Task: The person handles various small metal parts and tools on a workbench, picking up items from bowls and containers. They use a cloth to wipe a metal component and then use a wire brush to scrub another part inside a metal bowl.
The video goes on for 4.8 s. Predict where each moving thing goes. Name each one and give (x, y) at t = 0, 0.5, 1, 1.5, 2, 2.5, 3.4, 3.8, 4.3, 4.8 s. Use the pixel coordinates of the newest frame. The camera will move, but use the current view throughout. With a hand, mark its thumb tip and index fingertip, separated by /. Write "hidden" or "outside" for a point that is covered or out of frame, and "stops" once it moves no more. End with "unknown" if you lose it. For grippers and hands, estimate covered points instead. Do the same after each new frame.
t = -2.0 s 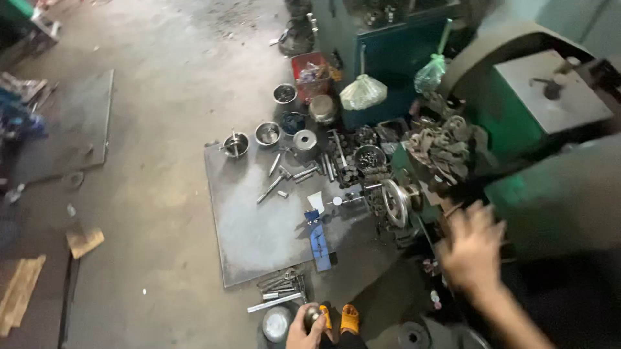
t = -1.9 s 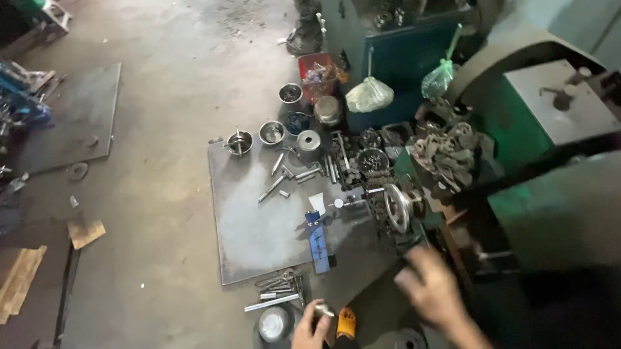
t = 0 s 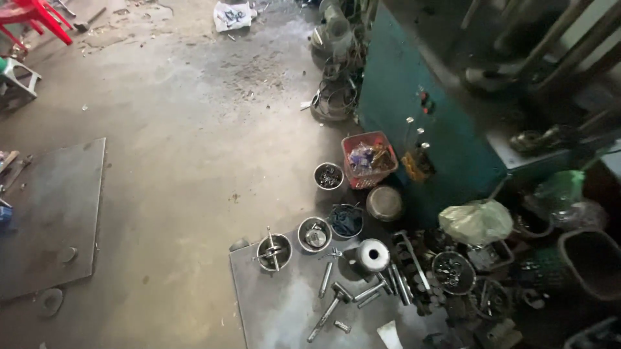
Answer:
dark steel connecting rod: hidden hidden (325, 283) (310, 283) (301, 263) (302, 265) (305, 263) (293, 267) (299, 284) (287, 294)
short shiny steel pin: hidden hidden (354, 285) (359, 249) (353, 236) (344, 235) (350, 236) (353, 233) hidden hidden

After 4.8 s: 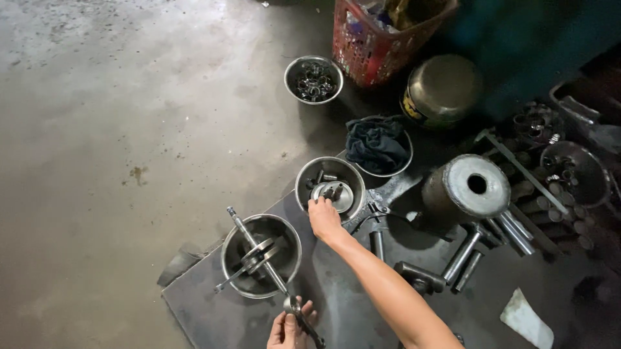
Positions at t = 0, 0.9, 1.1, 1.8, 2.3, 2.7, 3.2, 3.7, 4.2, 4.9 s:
dark steel connecting rod: (304, 323) (330, 225) (351, 215) (359, 143) (349, 155) (342, 162) stops
small needle bearing cage: hidden hidden hidden (338, 240) (334, 276) (359, 248) (499, 244) (478, 250) (484, 251) (497, 269)
left hand: (287, 316)/(291, 308) (323, 210)/(322, 206) (342, 200)/(346, 195) (340, 243)/(349, 240) (334, 278)/(343, 276) (357, 254)/(363, 249) (497, 250)/(497, 246) (481, 257)/(472, 258) (487, 258)/(479, 260) (515, 278)/(505, 273)
right hand: (318, 216)/(314, 206) (425, 178)/(407, 168) (398, 216)/(388, 199) (373, 156)/(371, 148) (346, 148)/(354, 135) (471, 141)/(469, 131) (568, 212)/(569, 209) (556, 217)/(563, 217) (540, 227)/(545, 225) (541, 225)/(549, 223)

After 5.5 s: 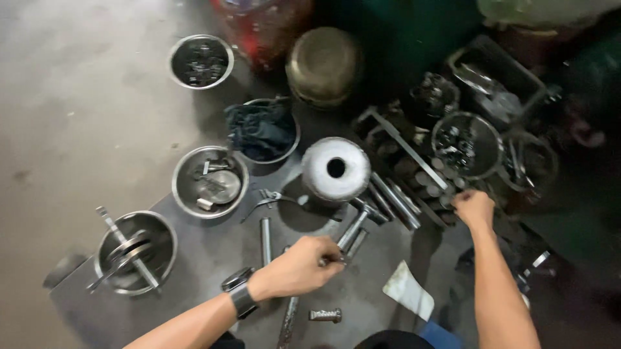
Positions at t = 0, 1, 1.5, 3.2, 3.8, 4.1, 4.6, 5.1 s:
small needle bearing cage: (325, 260) (242, 254) (213, 251) (211, 316) (175, 305) (179, 302) (178, 300) (185, 279)
shallow round steel pan: (325, 65) (325, 65) (325, 65) (310, 12) (221, 266) (213, 268) (223, 254) (223, 254)
long steel shaft: (266, 240) (266, 240) (266, 240) (266, 240) (266, 240) (266, 240) (272, 242) (276, 222)
small dark cylindrical cup: (460, 198) (431, 139) (237, 153) hidden hidden hidden hidden hidden
left hand: (340, 266)/(338, 260) (296, 256)/(296, 251) (209, 257)/(224, 252) (208, 317)/(217, 320) (180, 298)/(189, 299) (179, 301)/(191, 298) (177, 300)/(189, 291) (184, 284)/(189, 277)
right hand: (452, 197)/(456, 198) (419, 138)/(421, 134) (235, 159)/(234, 154) (352, 60)/(356, 68) (233, 309)/(234, 304) (233, 301)/(231, 293) (269, 220)/(282, 205) (318, 221)/(324, 220)

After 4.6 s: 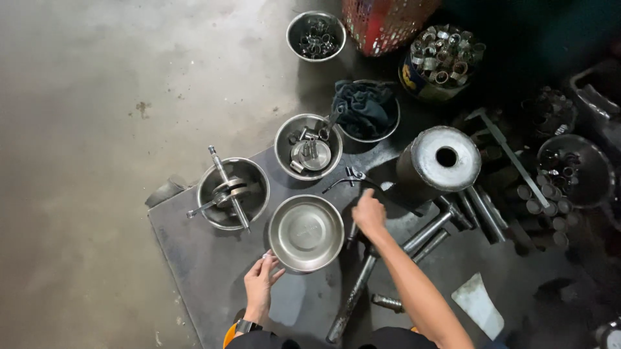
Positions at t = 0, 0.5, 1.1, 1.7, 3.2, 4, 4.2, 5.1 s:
small needle bearing cage: (266, 257) (276, 240) (293, 245) (279, 236) (267, 242) hidden hidden hidden
long steel shaft: (354, 229) (369, 211) stops
small dark cylindrical cup: hidden hidden hidden (340, 216) (302, 223) (298, 221) (323, 230) hidden
left hand: (267, 257)/(274, 252) (276, 244)/(279, 239) (294, 248)/(301, 243) (279, 238)/(289, 236) (266, 243)/(275, 239) (292, 232)/(297, 224) (329, 251)/(319, 237) (396, 234)/(391, 220)
right hand: (356, 207)/(371, 196) (418, 217)/(421, 219) (556, 228)/(573, 225) (339, 219)/(341, 200) (306, 235)/(298, 217) (303, 232)/(302, 212) (322, 243)/(324, 219) (536, 230)/(576, 205)

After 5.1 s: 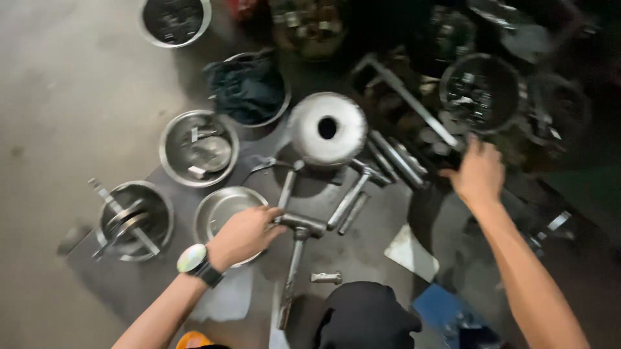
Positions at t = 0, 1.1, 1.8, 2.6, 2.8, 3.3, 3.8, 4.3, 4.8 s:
small needle bearing cage: hidden hidden (154, 156) (115, 249) (127, 222) (168, 162) (177, 159) (170, 159) (172, 157)
metal pliers: (262, 165) (291, 167) (288, 205) (217, 128) (222, 144) (182, 166) (189, 162) (179, 163) (178, 163)
left hand: (283, 231)/(281, 215) (173, 173)/(175, 165) (152, 167)/(153, 158) (114, 265)/(98, 227) (132, 242)/(118, 206) (164, 173)/(161, 154) (158, 154)/(180, 150) (167, 167)/(168, 151) (162, 158)/(176, 154)
right hand: (442, 173)/(474, 138) (307, 178)/(307, 174) (294, 233)/(286, 218) (228, 137)/(234, 130) (234, 155)/(239, 146) (189, 173)/(185, 168) (198, 172)/(201, 166) (192, 175)/(194, 168) (196, 173)/(199, 166)

